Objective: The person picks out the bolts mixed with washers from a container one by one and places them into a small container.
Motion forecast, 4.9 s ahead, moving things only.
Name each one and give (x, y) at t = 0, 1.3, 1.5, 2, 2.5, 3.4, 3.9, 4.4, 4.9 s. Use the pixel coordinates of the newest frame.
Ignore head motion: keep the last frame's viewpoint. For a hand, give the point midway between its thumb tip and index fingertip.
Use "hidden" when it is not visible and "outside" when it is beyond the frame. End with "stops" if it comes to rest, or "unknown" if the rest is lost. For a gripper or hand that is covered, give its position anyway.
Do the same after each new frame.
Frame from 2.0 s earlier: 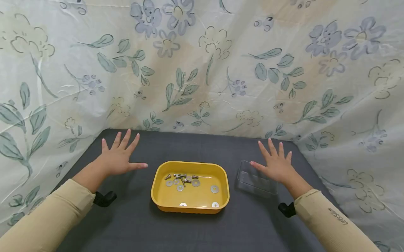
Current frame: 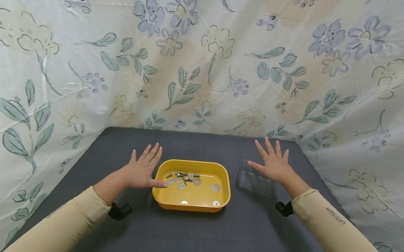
right hand: (255, 151) (253, 152) (252, 151) (245, 149) (231, 144) (206, 151) (197, 161) (192, 169) (191, 178)

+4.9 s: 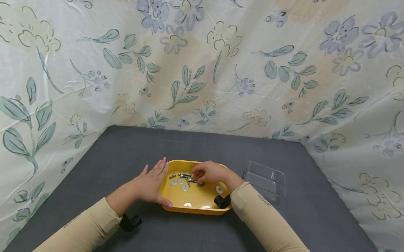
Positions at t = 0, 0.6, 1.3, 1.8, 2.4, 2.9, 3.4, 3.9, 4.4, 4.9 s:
short silver bolt: (193, 181) (193, 181) (193, 182) (193, 182) (193, 179) (196, 166) (203, 158) (215, 154) (230, 150) (245, 151)
right hand: (195, 180) (194, 184) (193, 186) (194, 186) (194, 181) (196, 170) (204, 162) (215, 157) (231, 153) (246, 154)

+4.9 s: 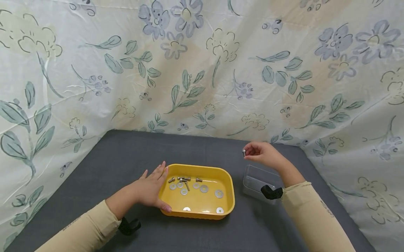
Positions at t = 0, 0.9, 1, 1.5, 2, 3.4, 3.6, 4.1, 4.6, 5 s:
short silver bolt: (244, 153) (258, 164) (259, 166) (260, 168) (258, 169) (245, 188) (245, 188) hidden hidden hidden
right hand: (245, 157) (260, 168) (261, 169) (262, 170) (260, 170) (242, 163) (238, 163) (221, 163) (208, 168) (198, 172)

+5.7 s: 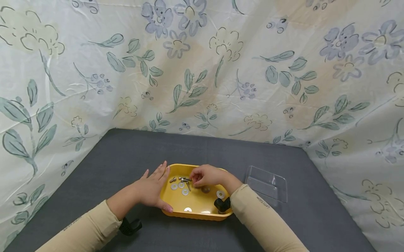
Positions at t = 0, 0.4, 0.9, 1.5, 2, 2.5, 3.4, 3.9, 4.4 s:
thin silver bolt: (189, 186) (189, 186) (189, 186) (189, 186) (190, 187) (190, 188) (191, 186) (192, 180) (201, 169)
right hand: (193, 184) (191, 186) (190, 188) (192, 193) (192, 190) (191, 190) (193, 190) (194, 183) (202, 172)

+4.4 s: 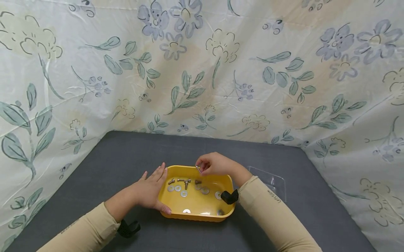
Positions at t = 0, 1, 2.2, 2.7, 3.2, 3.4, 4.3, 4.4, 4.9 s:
thin silver bolt: (199, 169) (228, 158) (256, 162) (258, 166) (258, 168) (247, 192) stops
right hand: (199, 172) (229, 161) (258, 165) (261, 168) (261, 169) (261, 169) (252, 164) (250, 164) (232, 163)

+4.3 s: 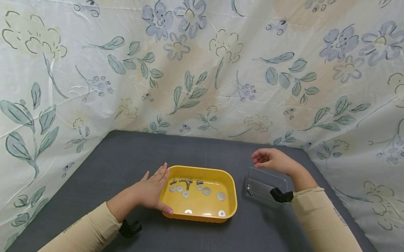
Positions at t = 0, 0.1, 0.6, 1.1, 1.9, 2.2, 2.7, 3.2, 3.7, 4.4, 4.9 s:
right hand: (254, 164) (252, 164) (235, 163) (218, 166) (205, 176) (203, 180) (201, 186) (199, 188) (197, 190) (197, 194) (197, 193)

